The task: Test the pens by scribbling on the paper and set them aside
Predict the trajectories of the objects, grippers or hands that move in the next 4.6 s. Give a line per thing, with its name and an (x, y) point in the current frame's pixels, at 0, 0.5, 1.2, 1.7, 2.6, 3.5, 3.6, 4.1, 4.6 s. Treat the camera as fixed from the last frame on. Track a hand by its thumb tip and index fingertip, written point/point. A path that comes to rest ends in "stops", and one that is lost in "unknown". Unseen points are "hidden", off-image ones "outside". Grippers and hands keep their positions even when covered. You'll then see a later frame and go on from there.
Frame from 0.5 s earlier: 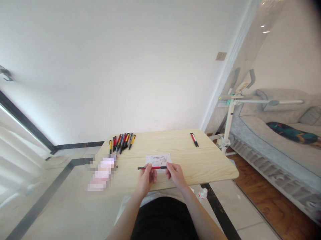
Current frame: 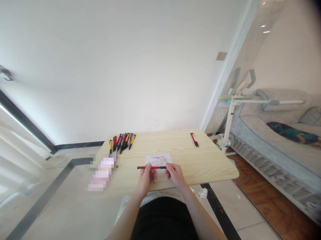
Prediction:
right hand: (167, 163)/(166, 174) (168, 162)/(166, 172) (167, 165)/(167, 169) (167, 163)/(167, 169) (165, 165)/(166, 172) (165, 166)/(166, 175) (165, 165)/(166, 175) (163, 168)/(164, 171) (164, 167)/(164, 168)

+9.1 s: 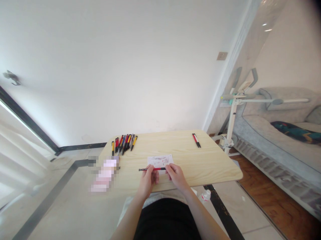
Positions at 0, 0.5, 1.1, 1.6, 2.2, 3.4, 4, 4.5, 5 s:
right hand: (167, 166)/(167, 174) (167, 168)/(166, 173) (166, 167)/(166, 174) (167, 166)/(168, 176) (168, 165)/(167, 174) (167, 167)/(166, 176) (166, 169)/(165, 168) (167, 168)/(166, 167) (168, 167)/(168, 175)

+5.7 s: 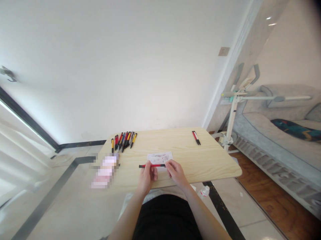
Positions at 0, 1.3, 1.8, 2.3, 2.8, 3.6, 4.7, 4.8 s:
red and black pen: (154, 165) (155, 165) (153, 167) (153, 167) (156, 165) (161, 163) stops
left hand: (150, 162)/(152, 171) (152, 163)/(154, 172) (154, 164)/(156, 175) (155, 165)/(158, 175) (150, 162)/(156, 163) (152, 163)/(154, 161) stops
right hand: (167, 164)/(166, 169) (167, 163)/(165, 165) (166, 165)/(165, 173) (166, 165)/(169, 173) (169, 162)/(170, 171) (172, 160)/(172, 169) stops

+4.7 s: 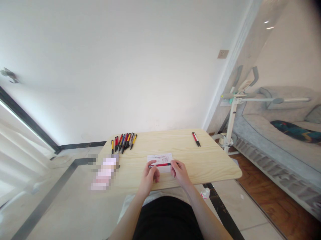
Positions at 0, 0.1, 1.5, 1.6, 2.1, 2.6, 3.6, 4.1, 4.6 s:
red and black pen: (161, 165) (161, 165) (157, 165) (157, 165) (156, 163) (162, 163) (177, 160) (183, 166) (183, 153)
left hand: (155, 166)/(156, 162) (155, 166)/(156, 162) (153, 165)/(146, 157) (153, 164)/(146, 157) (155, 164)/(154, 164) (161, 169)/(161, 170) (157, 167)/(158, 164) (160, 172)/(161, 165) (160, 172)/(161, 164)
right hand: (172, 161)/(172, 170) (172, 161)/(172, 170) (167, 166)/(168, 173) (167, 167)/(167, 173) (165, 169)/(165, 175) (162, 172)/(165, 178) (168, 165)/(169, 165) (171, 162)/(174, 163) (173, 151)/(176, 153)

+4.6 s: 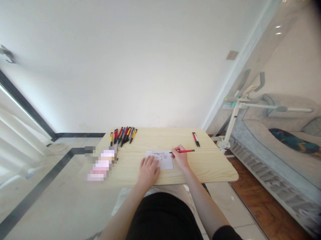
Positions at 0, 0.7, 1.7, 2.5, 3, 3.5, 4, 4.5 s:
right hand: (173, 149)/(175, 152) (171, 152)/(173, 154) (172, 150)/(174, 153) (182, 146)/(178, 147) (178, 147)/(176, 146) (179, 147)/(177, 145) (177, 149)/(176, 151) (177, 151)/(175, 150)

